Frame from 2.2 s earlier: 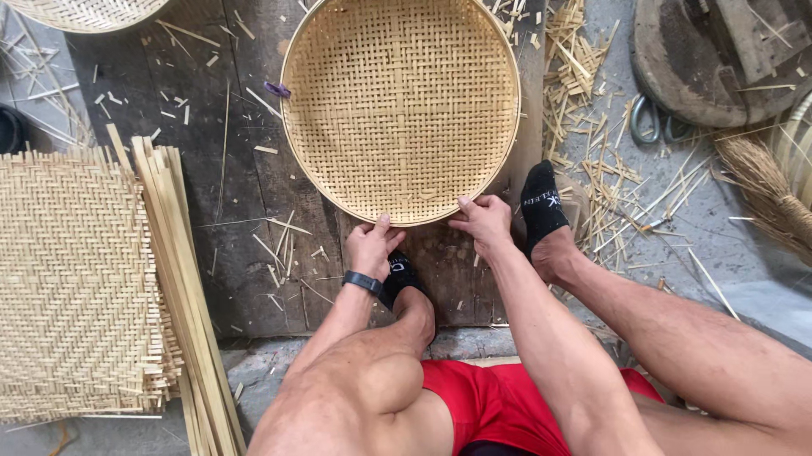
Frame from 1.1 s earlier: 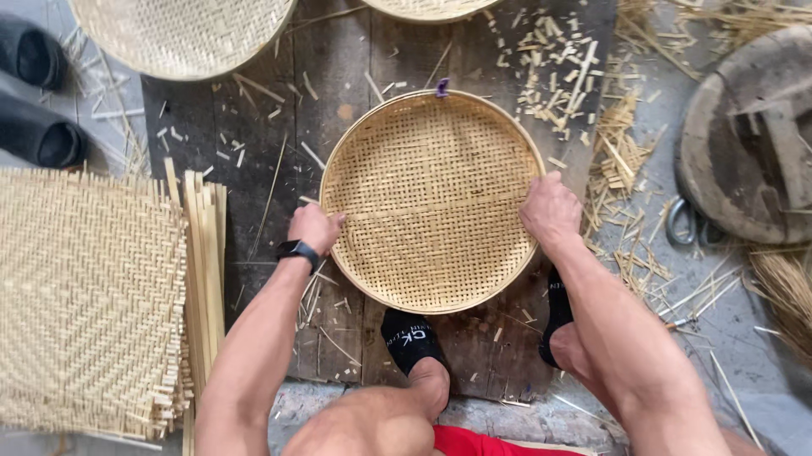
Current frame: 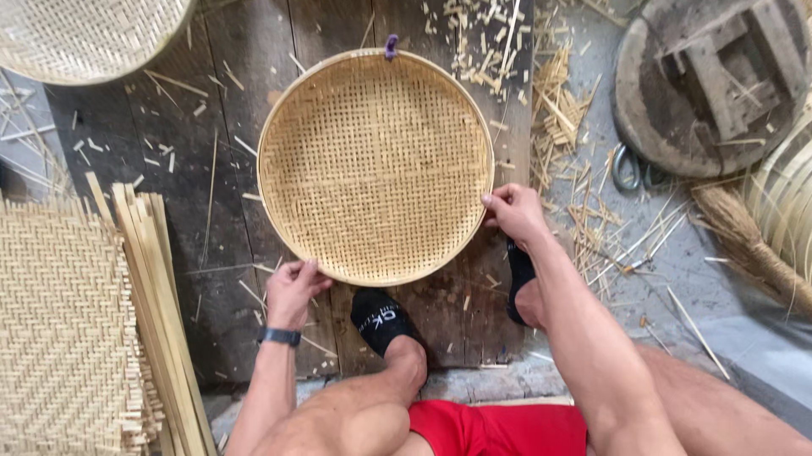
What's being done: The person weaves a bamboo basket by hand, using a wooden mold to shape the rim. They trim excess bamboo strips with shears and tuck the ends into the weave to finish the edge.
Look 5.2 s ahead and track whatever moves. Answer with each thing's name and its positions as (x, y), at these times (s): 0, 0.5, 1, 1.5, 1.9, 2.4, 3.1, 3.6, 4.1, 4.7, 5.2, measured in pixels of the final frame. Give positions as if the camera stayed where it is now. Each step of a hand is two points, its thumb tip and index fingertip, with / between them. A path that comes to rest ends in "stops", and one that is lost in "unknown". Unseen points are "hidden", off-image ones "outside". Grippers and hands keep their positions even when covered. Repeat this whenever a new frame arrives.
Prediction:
round woven bamboo basket with fitted rim: (376, 167) (375, 166) (374, 160) (378, 157) (378, 155) (387, 165) (389, 169) (410, 168) (411, 164) (417, 186) (393, 180)
purple clothespin clip: (391, 47) (392, 48) (396, 38) (400, 28) hidden hidden (352, 45) (462, 69) (463, 82) (398, 41) (342, 2)
left hand: (312, 261)/(314, 261) (385, 274)/(376, 269) (402, 274)/(390, 273) (288, 210)/(280, 201) (293, 221)/(296, 217) (376, 278)/(364, 267) (294, 181)/(265, 158) (332, 140)/(328, 132) (333, 146)/(328, 139) (332, 160)/(317, 142) (307, 140)/(284, 115)
right hand: (484, 196)/(487, 199) (444, 249)/(452, 234) (443, 263)/(449, 249) (491, 150)/(508, 149) (498, 151)/(506, 157) (421, 275)/(428, 266) (493, 191)/(526, 169) (359, 106)/(373, 75) (367, 109)/(383, 86) (566, 87)/(563, 110) (502, 147)/(501, 153)

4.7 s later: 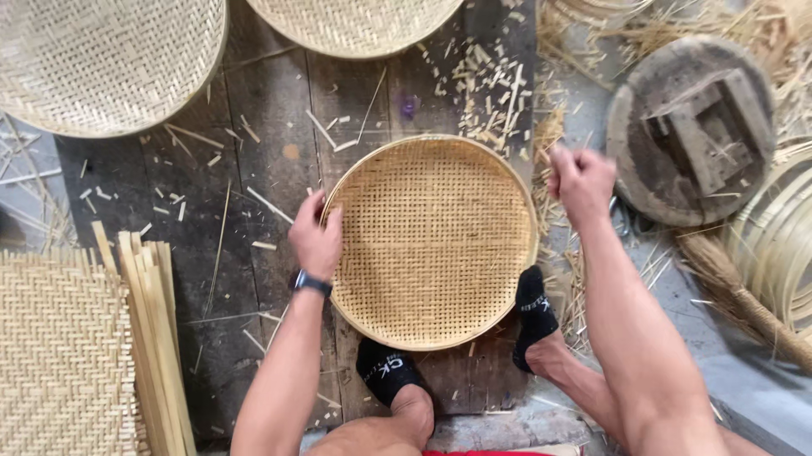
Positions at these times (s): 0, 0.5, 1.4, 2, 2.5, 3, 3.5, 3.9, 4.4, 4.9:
round woven bamboo basket with fitted rim: (429, 242) (397, 229) (343, 193) (360, 200) (341, 206) outside outside outside outside outside
round woven bamboo basket: (101, 44) (101, 44) (101, 44) (101, 44) (101, 44) outside (275, 163) (395, 233) (372, 224) (411, 234)
purple clothespin clip: (409, 105) (357, 70) stops
left hand: (339, 209)/(324, 192) (319, 193)/(298, 171) (382, 315)/(371, 317) (286, 277)/(286, 277) (270, 305)/(270, 293) (27, 385)/(33, 366) outside (109, 33)/(123, 31) (264, 201)/(255, 186) (298, 232)/(289, 219)
right hand: (560, 147)/(557, 167) (501, 197)/(499, 202) (422, 295)/(428, 284) (449, 255)/(454, 252) (441, 245)/(445, 244) (212, 64)/(232, 69) (395, 173)/(396, 162) (493, 243)/(491, 236) outside outside

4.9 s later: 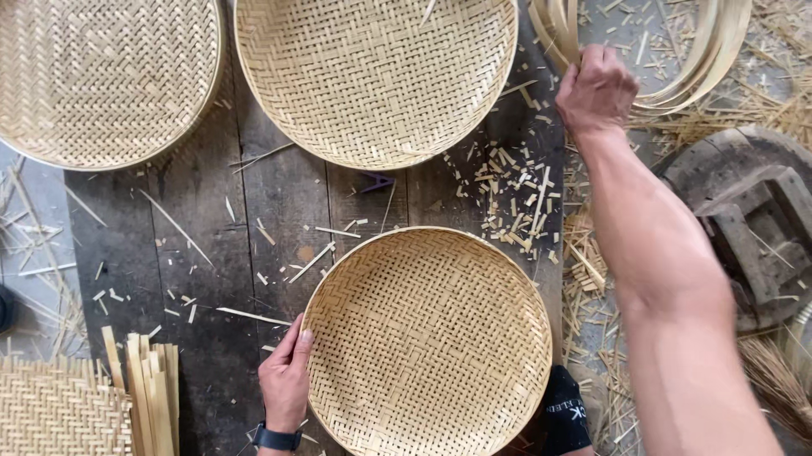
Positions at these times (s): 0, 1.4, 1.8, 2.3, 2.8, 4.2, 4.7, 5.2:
round woven bamboo basket: (428, 346) (451, 351) (451, 351) (425, 373) (416, 394) (412, 347) (422, 344) (426, 344)
purple clothespin clip: (376, 182) (376, 182) (376, 182) (376, 182) (376, 182) hidden (398, 224) (381, 230)
thin bamboo rim hoop: (634, 25) (444, 377) (463, 356) outside (455, 425) (423, 351) (428, 352) (436, 345)
left hand: (307, 334)/(299, 316) (283, 373)/(292, 344) (315, 367)/(315, 345) (325, 291)/(294, 267) (325, 317)/(332, 293) (356, 251)/(356, 241) (360, 251)/(366, 236) (361, 245)/(367, 228)
right hand: (574, 66)/(583, 62) (571, 348)/(602, 304) (593, 313)/(590, 304) outside (545, 365)/(607, 340) (389, 188)/(377, 177) (404, 229)/(389, 219) (416, 316)/(411, 290)

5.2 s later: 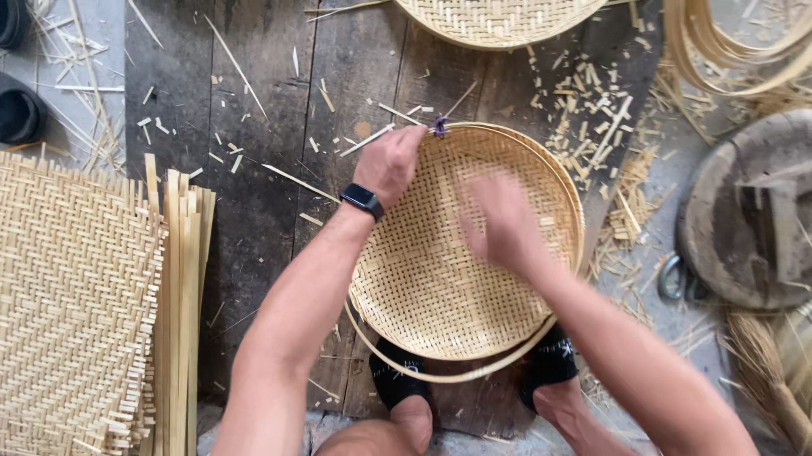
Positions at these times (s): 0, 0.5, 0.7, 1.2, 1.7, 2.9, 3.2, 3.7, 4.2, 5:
purple clothespin clip: (439, 127) (435, 127) (434, 125) hidden hidden hidden hidden (380, 147) (374, 161) (374, 172)
thin bamboo rim hoop: (464, 252) (454, 252) (454, 247) (454, 240) (452, 236) (458, 234) (457, 237) (457, 237) (461, 238) (466, 247)
left hand: (414, 137)/(425, 121) (386, 373)/(386, 332) (390, 357)/(379, 332) (392, 347)/(375, 336) (391, 343)/(378, 332) (390, 341)/(381, 326) (390, 339)/(380, 331) (387, 347)/(376, 327) (384, 353)/(365, 320) (386, 356)/(363, 328)
right hand: (460, 213)/(464, 184) (462, 377)/(469, 363) (462, 371)/(472, 358) (475, 363)/(472, 355) (464, 353)/(473, 342) (451, 357)/(452, 349) (448, 353)/(455, 344) (463, 351)/(464, 350) (520, 229)/(561, 209) (443, 147)/(474, 145)

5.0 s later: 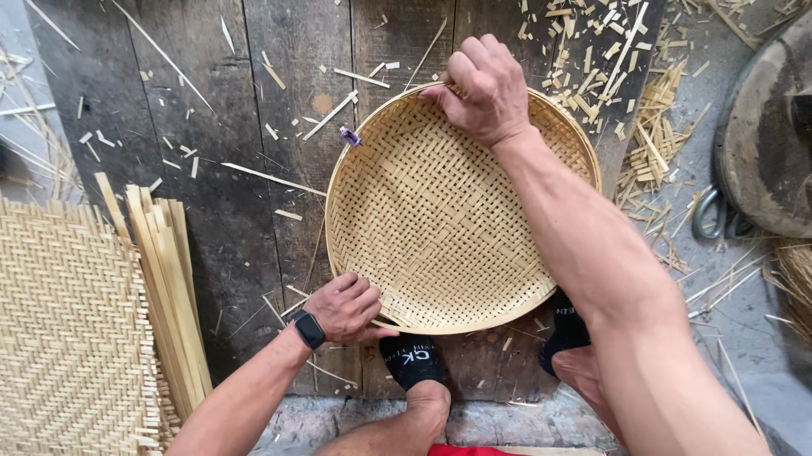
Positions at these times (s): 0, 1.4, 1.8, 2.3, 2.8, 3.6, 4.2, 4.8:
purple clothespin clip: (349, 137) (348, 135) (342, 139) (343, 149) (339, 144) (337, 147) (333, 142) (337, 147)
left hand: (394, 332)/(366, 307) (398, 335)/(369, 307) (411, 336)/(383, 309) (426, 326)/(399, 306) stops
right hand: (421, 95)/(457, 86) (585, 180)/(606, 174) (591, 203)/(605, 200) (526, 272)/(533, 255) (465, 324)/(466, 319) (446, 334)/(441, 321) (462, 317)/(452, 300) (453, 327)/(451, 324)

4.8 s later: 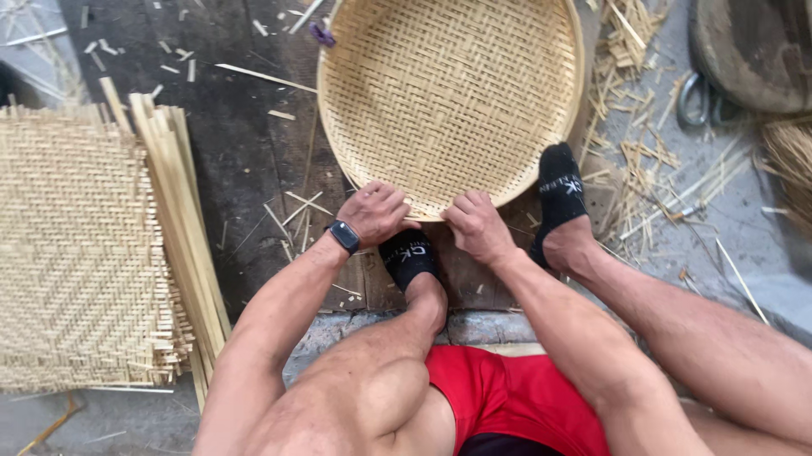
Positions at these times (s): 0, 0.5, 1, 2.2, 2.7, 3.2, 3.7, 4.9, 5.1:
round woven bamboo basket: (450, 86) (459, 76) (461, 69) (453, 83) (451, 81) (459, 79) (455, 79) (442, 87) (447, 84)
purple clothespin clip: (322, 35) (331, 36) (336, 37) (327, 31) (316, 70) (321, 87) (317, 80) (308, 95) (315, 121)
thin bamboo rim hoop: (450, 86) (459, 76) (461, 69) (453, 83) (451, 81) (459, 79) (455, 79) (442, 87) (447, 84)
left hand: (417, 225)/(399, 210) (402, 215)/(385, 199) (405, 213)/(388, 200) (397, 210)/(390, 204) (415, 221)/(411, 214) (407, 218)/(392, 204) (404, 211)/(390, 201) (381, 203)/(376, 197) (407, 212)/(395, 205)
right hand: (447, 221)/(445, 216) (436, 212)/(436, 181) (342, 24)/(345, 27) (448, 219)/(449, 208) (425, 234)/(431, 205) (421, 223)/(428, 218) (441, 222)/(444, 215) (434, 227)/(440, 212) (426, 219)/(432, 210)

